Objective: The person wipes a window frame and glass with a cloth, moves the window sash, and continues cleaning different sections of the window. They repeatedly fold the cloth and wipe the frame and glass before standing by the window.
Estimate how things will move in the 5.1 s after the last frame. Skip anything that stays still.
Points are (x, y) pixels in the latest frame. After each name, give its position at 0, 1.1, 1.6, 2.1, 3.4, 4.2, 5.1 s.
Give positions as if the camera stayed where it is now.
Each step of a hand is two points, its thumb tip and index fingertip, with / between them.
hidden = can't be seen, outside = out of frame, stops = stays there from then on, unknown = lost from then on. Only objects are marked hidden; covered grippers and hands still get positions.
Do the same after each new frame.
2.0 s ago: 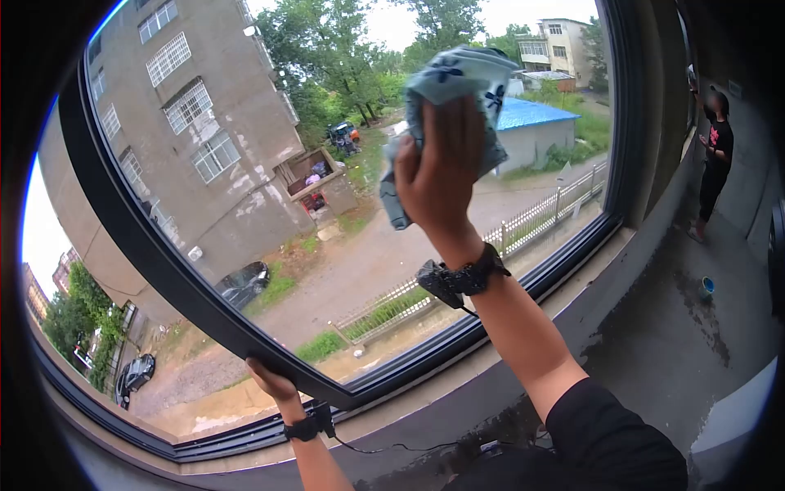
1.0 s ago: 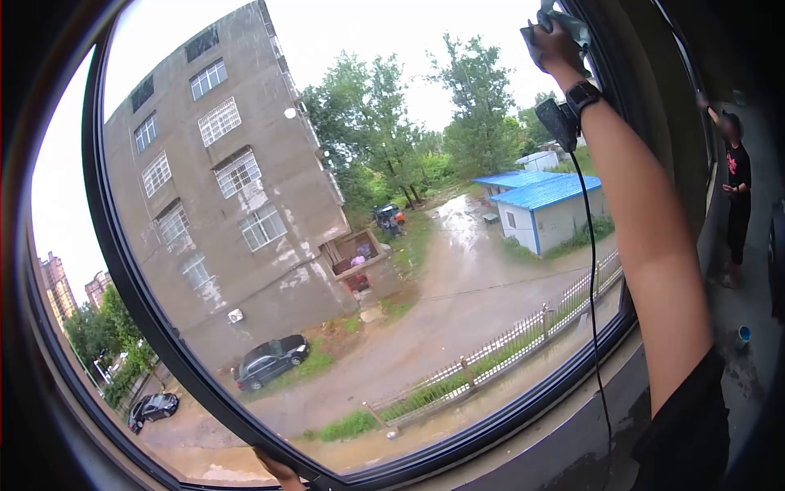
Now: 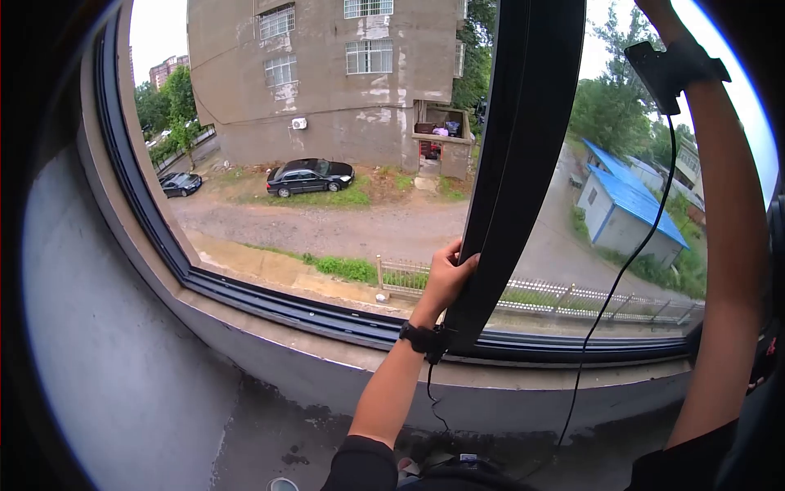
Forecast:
light blue patterned cloth: hidden hidden (367, 253) (335, 228) (346, 222) (347, 218) (253, 169)
black sliding window sash with latch: (626, 172) hidden (455, 184) (437, 188) (487, 170) stops

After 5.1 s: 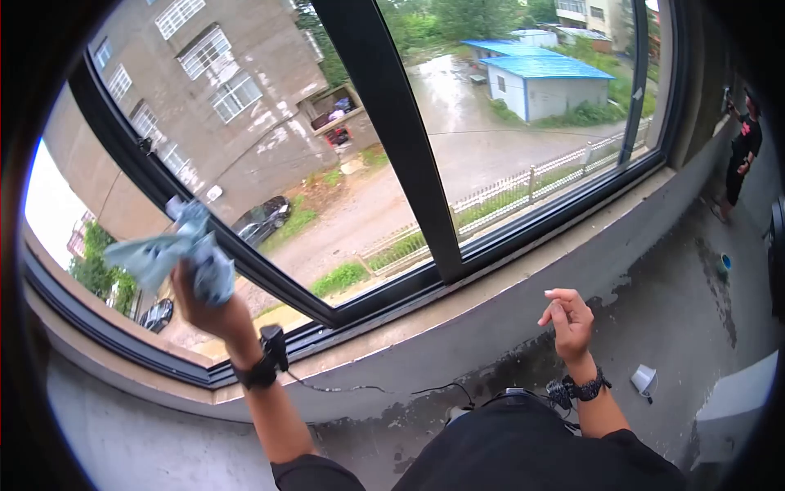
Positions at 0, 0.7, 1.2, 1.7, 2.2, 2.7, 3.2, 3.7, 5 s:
light blue patterned cloth: (182, 252) (305, 261) (214, 283) (269, 233) (284, 224) (190, 267) (482, 317) (520, 267) (224, 288)
black sliding window sash with latch: (362, 104) (362, 104) (362, 104) (362, 104) (362, 104) (362, 104) (362, 104) (380, 128) (305, 172)
left hand: (205, 265)/(183, 255) (289, 279)/(280, 258) (194, 269)/(204, 263) (249, 236)/(277, 225) (264, 206)/(301, 205) (194, 272)/(192, 251) (461, 337)/(467, 311) (227, 240)/(207, 241) (217, 303)/(212, 294)
right hand: (555, 304)/(547, 294) (600, 334)/(592, 332) (544, 352)/(538, 349) (450, 373)/(445, 371) (431, 359)/(424, 356) (412, 345)/(405, 333) (486, 304)/(461, 305) (521, 282)/(526, 250) (270, 356)/(262, 345)

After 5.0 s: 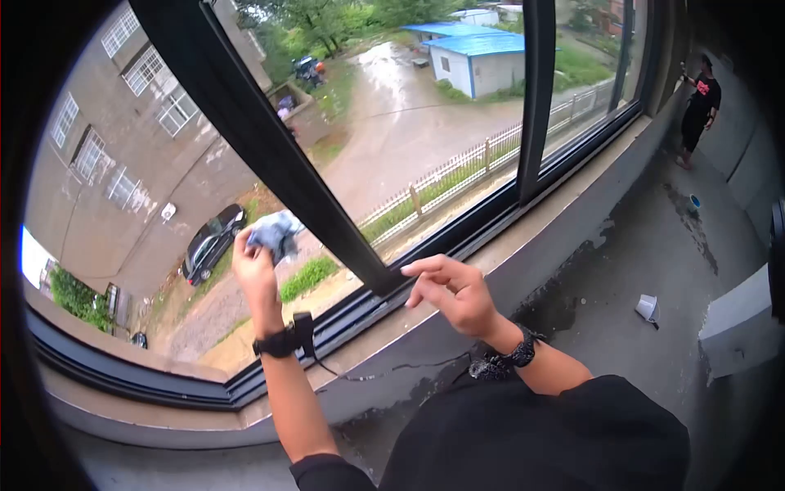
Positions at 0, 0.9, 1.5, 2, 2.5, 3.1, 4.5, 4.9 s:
light blue patterned cloth: (275, 236) (440, 220) (418, 58) (194, 75) hidden hidden outside outside
black sliding window sash with latch: (429, 80) (429, 80) outside outside (289, 15) (251, 8) (308, 15) (317, 5)
left hand: (264, 260)/(254, 249) (425, 263)/(397, 207) (239, 156)/(250, 169) (149, 261)/(175, 262) (140, 288)/(162, 285) (139, 291)/(164, 286) (138, 296)/(156, 290) (136, 301)/(149, 292)
right hand: (406, 296)/(390, 283) (453, 226)/(444, 190) (423, 81)/(402, 42) (217, 139)/(164, 106) unknown

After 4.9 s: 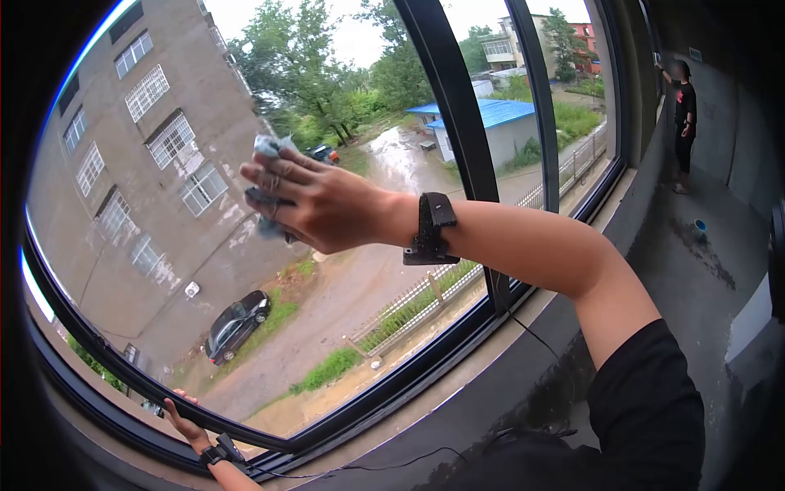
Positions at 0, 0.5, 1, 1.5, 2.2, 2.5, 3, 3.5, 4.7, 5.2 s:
light blue patterned cloth: (272, 184) (267, 109) (273, 282) (294, 374) (321, 445) (337, 417) (427, 259) (382, 228) (569, 403) (595, 373)
black sliding window sash with latch: (264, 184) (269, 174) (287, 215) (290, 269) (532, 162) stops
left hand: (164, 399)/(174, 392) (155, 408)/(174, 409) (155, 406)/(174, 410) (179, 384)/(200, 382) (313, 437)/(321, 414) (327, 416)/(336, 401) (386, 242)/(405, 242) (364, 212)/(373, 205) outside unknown
right hand: (282, 224)/(256, 197) (246, 188)/(229, 132) (257, 106)/(255, 76) (320, 386)/(296, 385) (317, 441)/(305, 426) (370, 405)/(363, 383) (477, 351)/(468, 344) (524, 341)/(517, 337) (561, 402)/(560, 406) (584, 373)/(582, 372)

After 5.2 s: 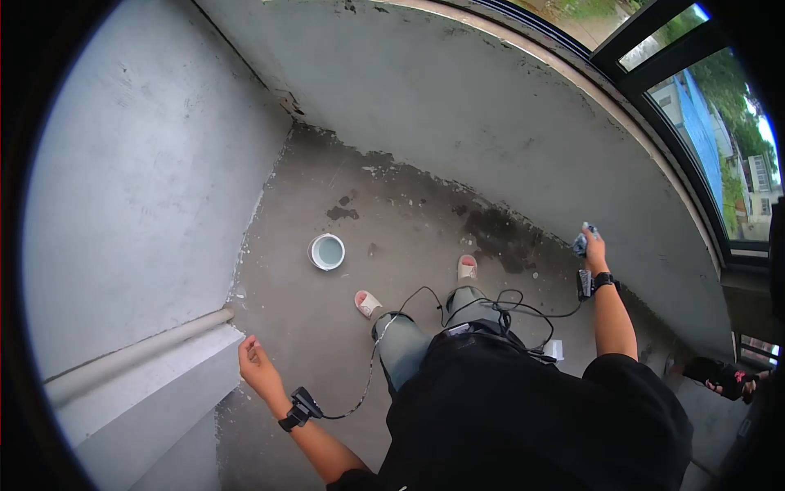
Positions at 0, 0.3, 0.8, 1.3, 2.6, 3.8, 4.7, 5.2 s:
light blue patterned cloth: (584, 241) (623, 277) (477, 330) (526, 338) (650, 361) hidden hidden hidden
left hand: (257, 343)/(255, 338) (246, 301)/(245, 295) (305, 296)/(306, 294) (487, 298)/(496, 272) unknown
right hand: (583, 226)/(580, 226) (624, 261)/(622, 265) (472, 331)/(478, 321) (534, 331)/(536, 319) (660, 366)/(657, 358) unknown

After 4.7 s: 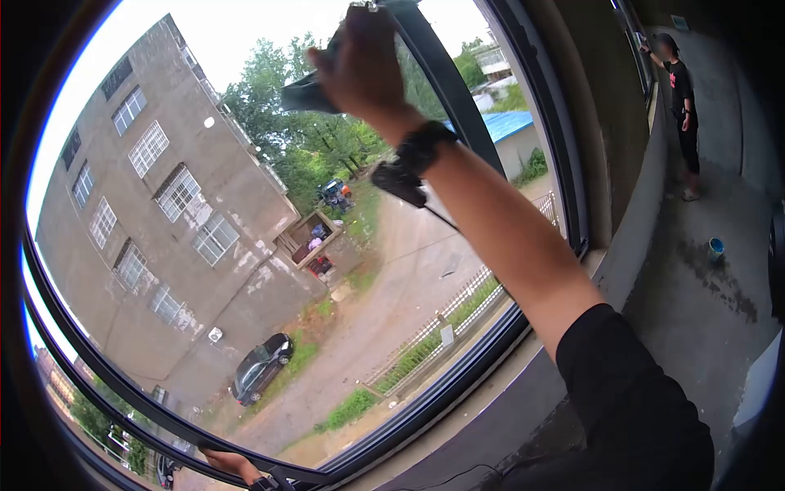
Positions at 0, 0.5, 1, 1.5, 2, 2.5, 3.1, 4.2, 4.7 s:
light blue patterned cloth: (329, 76) (182, 398) (468, 44) (258, 125) (170, 397) (333, 144) (352, 178) (513, 151) (460, 211)
left hand: (201, 447)/(201, 443) (214, 447)/(221, 439) (212, 452)/(210, 444) (219, 447)/(225, 434) (215, 444)/(228, 429) (207, 451)/(210, 441) (210, 447)/(214, 438) (207, 453)/(214, 445) (209, 451)/(224, 441)
right hand: (318, 51)/(353, 7) (205, 408)/(171, 396) (462, 40)/(466, 22) (228, 124)/(252, 81) (194, 406)/(168, 395) (319, 118)/(329, 92) (321, 179)/(326, 122) (506, 152)/(500, 121) (439, 217)/(452, 167)

